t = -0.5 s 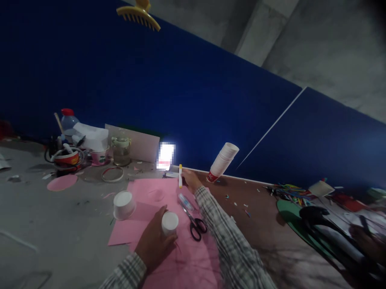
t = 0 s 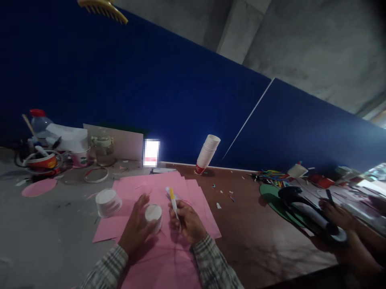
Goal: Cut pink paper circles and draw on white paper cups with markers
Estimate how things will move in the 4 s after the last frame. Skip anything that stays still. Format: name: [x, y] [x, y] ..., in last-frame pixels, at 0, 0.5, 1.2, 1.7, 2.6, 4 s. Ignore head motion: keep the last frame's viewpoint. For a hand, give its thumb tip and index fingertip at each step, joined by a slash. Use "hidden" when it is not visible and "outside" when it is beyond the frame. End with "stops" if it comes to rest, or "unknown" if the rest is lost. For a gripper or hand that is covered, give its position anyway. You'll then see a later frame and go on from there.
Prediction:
white marker with yellow end: [175, 208] [174, 230] [176, 222] [176, 216] stops
yellow marker cap: [172, 193] [167, 231] [144, 234] hidden hidden hidden
left hand: [154, 218]/[146, 195] [157, 239]/[156, 219] [149, 234]/[153, 242] unknown
right hand: [175, 211]/[171, 205] [168, 230]/[172, 237] [156, 242]/[153, 266] [180, 219]/[167, 219] [167, 220]/[172, 207] [172, 210]/[167, 206]

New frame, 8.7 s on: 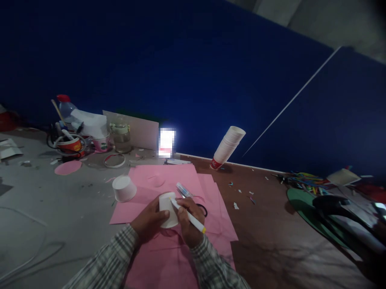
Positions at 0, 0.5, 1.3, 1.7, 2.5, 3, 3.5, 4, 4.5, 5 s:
white marker with yellow end: [189, 216] [191, 213] [193, 212] [190, 216] [186, 218] [189, 216] [193, 213] [188, 217] [190, 215] [195, 210]
right hand: [181, 207]/[176, 203] [185, 204]/[179, 203] [186, 204]/[180, 202] [183, 209]/[177, 206] [179, 210]/[174, 206] [182, 208]/[176, 205] [185, 205]/[179, 205] [181, 209]/[175, 205] [183, 206]/[178, 204] [189, 201]/[183, 200]

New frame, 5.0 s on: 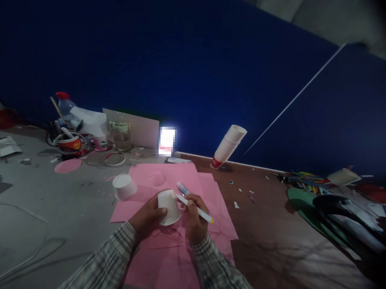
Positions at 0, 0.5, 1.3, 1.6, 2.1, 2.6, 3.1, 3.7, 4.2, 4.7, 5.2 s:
white paper cup: [169, 207] [168, 207] [169, 208] [168, 207] [168, 207] [168, 207] [168, 206] [171, 199] [169, 200] [167, 203] [167, 204]
white marker with yellow end: [195, 209] [194, 209] [195, 208] [193, 210] [192, 210] [193, 212] [195, 204] [185, 206] [179, 212] [195, 215] [187, 217]
left hand: [169, 210]/[174, 194] [168, 210]/[174, 193] [169, 210]/[174, 194] [169, 211]/[176, 194] [169, 211]/[175, 194] [169, 211]/[175, 195] [168, 208]/[174, 194] [168, 201]/[171, 189] [170, 208]/[175, 192] [171, 208]/[174, 194] [172, 211]/[174, 195]
right hand: [190, 200]/[184, 199] [188, 201]/[182, 200] [189, 199]/[183, 199] [187, 201]/[181, 200] [185, 203]/[179, 202] [185, 203]/[179, 203] [190, 195]/[187, 187] [175, 204]/[180, 189] [170, 210]/[178, 192] [192, 212]/[185, 195] [179, 211]/[178, 203]

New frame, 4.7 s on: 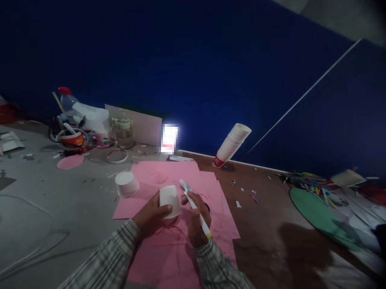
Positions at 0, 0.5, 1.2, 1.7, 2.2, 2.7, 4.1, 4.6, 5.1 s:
white marker with yellow end: [198, 214] [189, 216] [189, 215] [189, 215] [191, 215] [189, 214] [193, 210] [190, 215] [189, 215]
right hand: [195, 211]/[188, 194] [182, 209]/[180, 202] [181, 209]/[178, 202] [181, 209]/[178, 201] [183, 209]/[180, 202] [182, 208]/[179, 201] [186, 203]/[183, 199] [182, 208]/[180, 202] [181, 208]/[178, 202]

